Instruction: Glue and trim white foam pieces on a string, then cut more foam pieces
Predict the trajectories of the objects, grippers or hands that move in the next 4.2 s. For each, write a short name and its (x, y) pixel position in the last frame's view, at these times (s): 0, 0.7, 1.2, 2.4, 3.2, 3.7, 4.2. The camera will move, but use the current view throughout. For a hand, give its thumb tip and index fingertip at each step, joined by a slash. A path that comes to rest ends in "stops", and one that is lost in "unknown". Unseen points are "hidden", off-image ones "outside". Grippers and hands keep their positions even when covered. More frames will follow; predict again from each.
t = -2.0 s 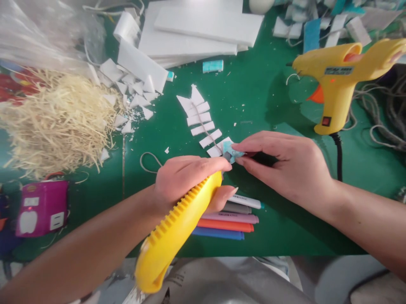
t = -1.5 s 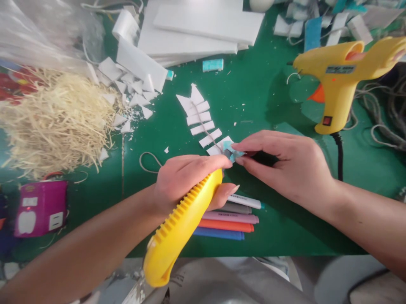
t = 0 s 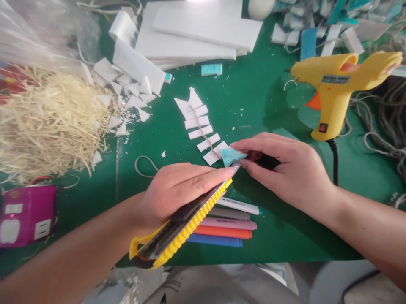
yellow utility knife: (187, 218) (189, 216) (186, 218) (81, 192) (102, 194) stops
short piece of gray string: (146, 168) (146, 168) (146, 168) (146, 168) (173, 191) (191, 174) (155, 174)
left hand: (211, 190)/(235, 171) (212, 188)/(243, 169) (212, 189)/(241, 169) (114, 145)/(111, 117) (160, 185)/(167, 185) (192, 166)/(197, 172) (226, 185)/(246, 186)

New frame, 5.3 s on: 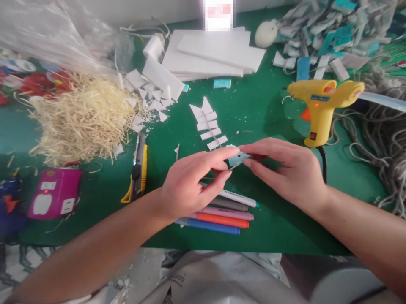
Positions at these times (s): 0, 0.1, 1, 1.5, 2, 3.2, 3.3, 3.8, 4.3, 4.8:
short piece of gray string: (178, 155) (178, 153) (178, 153) (178, 153) (178, 154) (178, 155) (178, 154) (234, 168) (238, 161) (247, 157)
left hand: (224, 168)/(240, 154) (224, 168)/(236, 142) (220, 165)/(232, 139) (222, 165)/(234, 141) (224, 164)/(238, 144) (224, 166)/(240, 143) (228, 170)/(239, 140) (230, 172)/(233, 147) (227, 167)/(232, 160) (219, 170)/(229, 153)
right hand: (246, 158)/(234, 155) (246, 161)/(233, 157) (243, 164)/(233, 161) (244, 163)/(233, 162) (240, 165)/(234, 164) (243, 164)/(224, 158) (243, 163)/(223, 155) (244, 163)/(226, 137) (256, 160)/(251, 126) (272, 157)/(287, 131)

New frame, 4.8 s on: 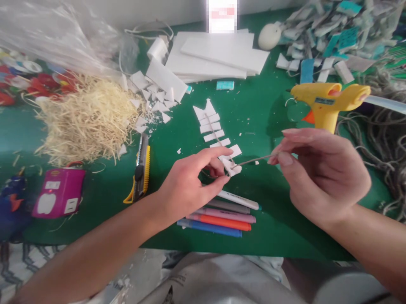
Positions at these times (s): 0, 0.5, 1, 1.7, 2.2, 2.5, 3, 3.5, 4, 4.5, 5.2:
short piece of gray string: (251, 160) (240, 162) (237, 172) (241, 165) (240, 170) (245, 174) (252, 182) (247, 185) (247, 178) (249, 170) (241, 173)
left hand: (222, 173)/(232, 155) (212, 175)/(235, 183) (228, 172)/(229, 172) (230, 173)/(230, 173) (229, 174)/(233, 162) (240, 182)/(238, 167) (232, 174)/(235, 169) (251, 195)/(253, 157) (247, 185)/(247, 182) (239, 173)/(238, 176) (230, 163)/(236, 163)
right hand: (276, 160)/(293, 135) (263, 164)/(249, 174) (258, 173)/(248, 185) (251, 163)/(247, 165) (250, 164)/(245, 169) (257, 166)/(250, 174) (271, 182)/(262, 196) (262, 186)/(252, 199) (254, 176)/(250, 185) (256, 174)/(254, 170) (253, 176)/(249, 183)

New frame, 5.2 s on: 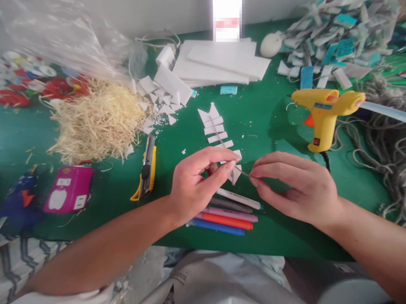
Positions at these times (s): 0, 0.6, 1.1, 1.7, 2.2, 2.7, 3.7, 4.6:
short piece of gray string: (244, 172) (248, 173) (246, 174) (249, 178) (252, 189) (251, 193) (250, 175) (246, 183)
left hand: (234, 163)/(239, 162) (243, 175)/(247, 179) (244, 176)/(247, 180) (232, 184)/(253, 165) (232, 175)/(250, 161) (235, 173)/(247, 163) (248, 180)/(250, 180) (242, 181)/(245, 186)
right hand: (255, 175)/(251, 182) (250, 175)/(251, 182) (250, 176)/(248, 181) (260, 176)/(258, 185) (270, 201)/(268, 215) (274, 213)/(268, 222) (254, 178)/(251, 183) (249, 186)/(248, 191)

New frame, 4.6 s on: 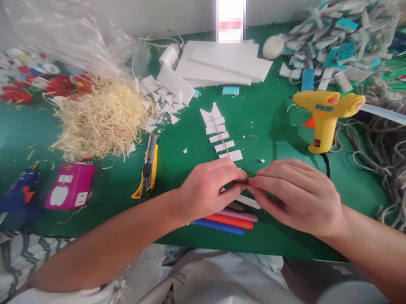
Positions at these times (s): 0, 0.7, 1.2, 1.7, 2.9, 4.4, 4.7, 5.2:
short piece of gray string: (247, 182) (249, 176) (247, 174) (248, 176) (250, 174) (246, 170) (242, 174) (242, 175)
left hand: (243, 180)/(246, 186) (244, 177)/(247, 179) (243, 175)/(243, 181) (240, 174)/(247, 180) (247, 177)/(253, 176) (239, 170)/(247, 163) (232, 156)/(234, 134) (240, 168)/(244, 150)
right hand: (250, 185)/(249, 190) (254, 177)/(253, 185) (253, 178)/(252, 187) (254, 180)/(253, 187) (251, 180)/(250, 184) (257, 170)/(250, 176) (252, 171)/(247, 169) (250, 170)/(243, 171)

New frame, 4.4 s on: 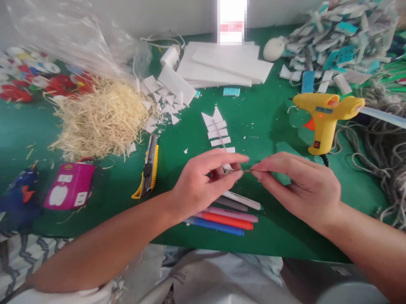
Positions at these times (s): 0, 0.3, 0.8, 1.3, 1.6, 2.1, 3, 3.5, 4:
white and teal foam fishbone on a string: (220, 141) (221, 140) (222, 141) (222, 141) (223, 142) (222, 141) (224, 108) hidden hidden
short piece of gray string: (247, 171) (243, 175) (243, 176) (252, 176) (252, 176) (252, 178) (214, 60) hidden hidden
left hand: (240, 171)/(248, 165) (234, 157)/(236, 136) (241, 169)/(245, 151) (241, 178)/(263, 171) (225, 159)/(240, 142) (247, 179)/(242, 165) unknown
right hand: (258, 171)/(251, 177) (253, 172)/(248, 170) (251, 171)/(244, 172) (258, 173)/(252, 181) (258, 166)/(253, 171) (255, 169)/(252, 151) (259, 164)/(261, 170) (254, 167)/(246, 146) (259, 164)/(244, 147)

